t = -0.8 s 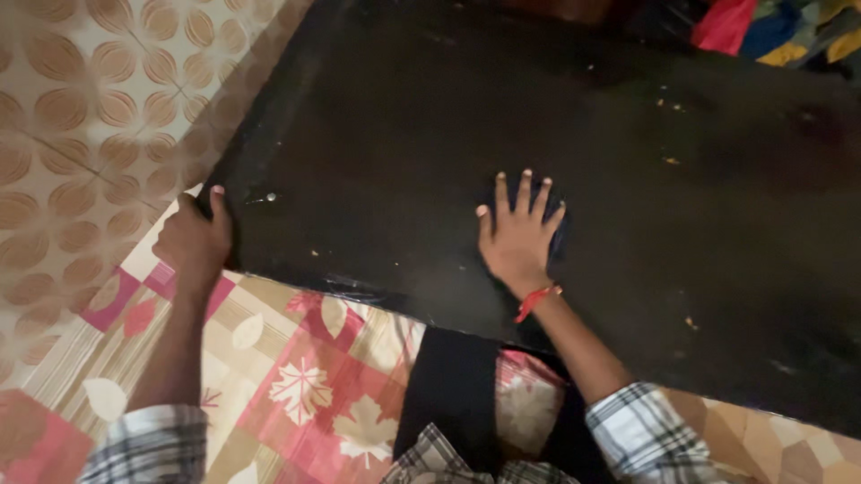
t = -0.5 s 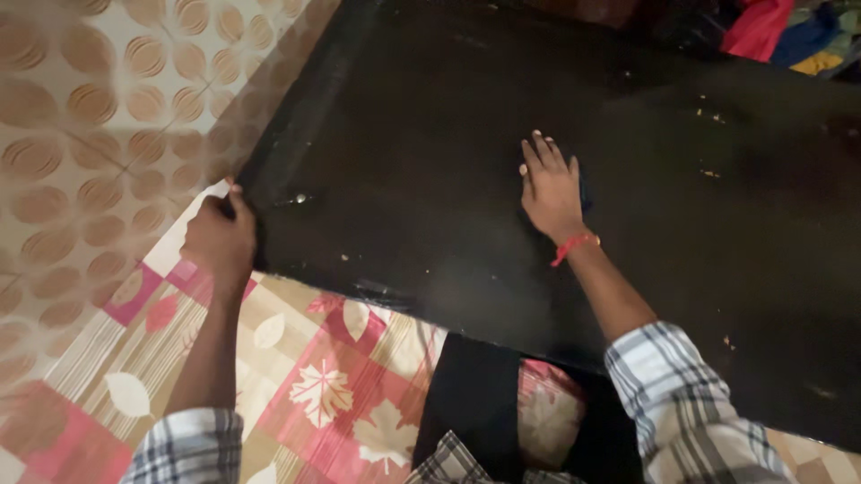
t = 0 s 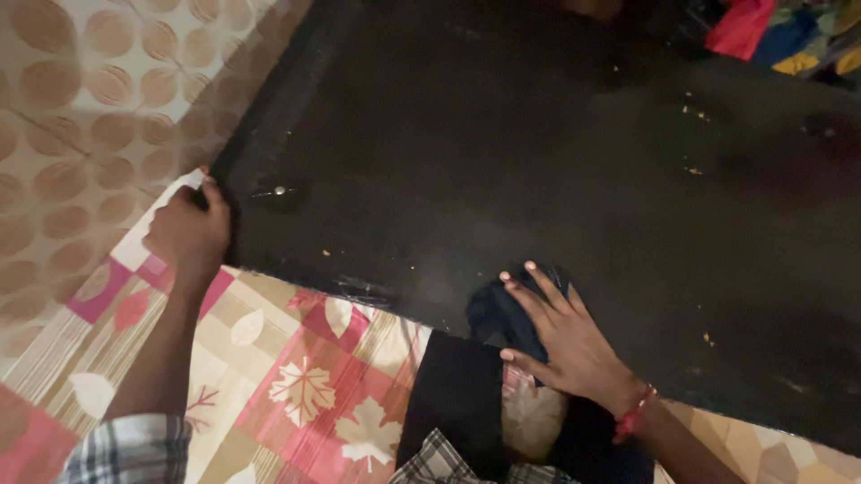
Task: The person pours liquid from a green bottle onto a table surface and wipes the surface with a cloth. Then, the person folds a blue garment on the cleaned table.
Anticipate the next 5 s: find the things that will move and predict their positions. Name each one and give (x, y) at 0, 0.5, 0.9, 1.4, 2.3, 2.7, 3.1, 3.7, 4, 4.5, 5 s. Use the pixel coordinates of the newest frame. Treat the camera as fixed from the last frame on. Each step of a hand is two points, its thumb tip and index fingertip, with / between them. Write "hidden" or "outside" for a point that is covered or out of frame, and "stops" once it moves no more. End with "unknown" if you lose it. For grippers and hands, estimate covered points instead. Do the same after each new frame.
dark blue cloth: (511, 309) (506, 298) (470, 269) (442, 236) (392, 226) (334, 257) (450, 294) (285, 123) (311, 138) (355, 162) (400, 188)
left hand: (210, 179)/(198, 192) (210, 177)/(198, 201) (204, 174)/(195, 201) (199, 175)/(193, 205) (200, 176)/(197, 204) (177, 177)/(180, 201) (139, 201)/(175, 221) (137, 202)/(173, 229) (140, 202)/(179, 232) (145, 198)/(178, 227) (166, 193)/(172, 214)
right hand: (500, 354)/(504, 291) (524, 352)/(522, 299) (475, 289)/(468, 259) (408, 248)/(418, 224) (386, 227)/(390, 203) (324, 267)/(320, 239) (451, 302)/(453, 273) (258, 122)/(268, 110) (231, 179)/(231, 170) (225, 179)/(219, 166) (393, 188)/(405, 173)

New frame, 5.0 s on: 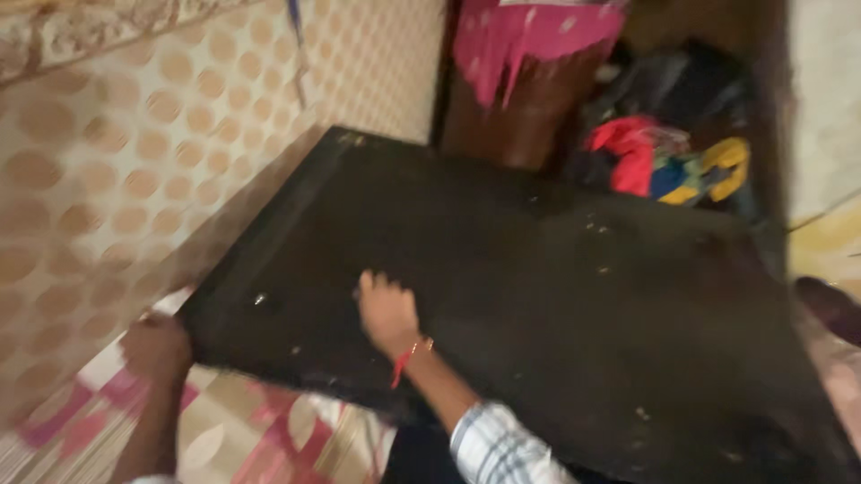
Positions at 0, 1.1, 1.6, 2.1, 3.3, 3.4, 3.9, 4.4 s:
dark blue cloth: (366, 293) (387, 313) (353, 297) (235, 268) (396, 330) (336, 317) (276, 341) (421, 342)
left hand: (149, 310)/(150, 330) (164, 298)/(163, 320) (138, 332)/(142, 349) (147, 321)/(149, 344) (153, 318)/(145, 338) (151, 321)/(148, 344) (143, 324)/(138, 343) (133, 328)/(128, 347)
right hand: (360, 294)/(370, 280) (378, 315)/(388, 308) (345, 297)/(356, 285) (222, 270)/(229, 259) (377, 325)/(391, 313) (318, 319)/(328, 303) (259, 349)/(261, 328) (411, 330)/(422, 314)

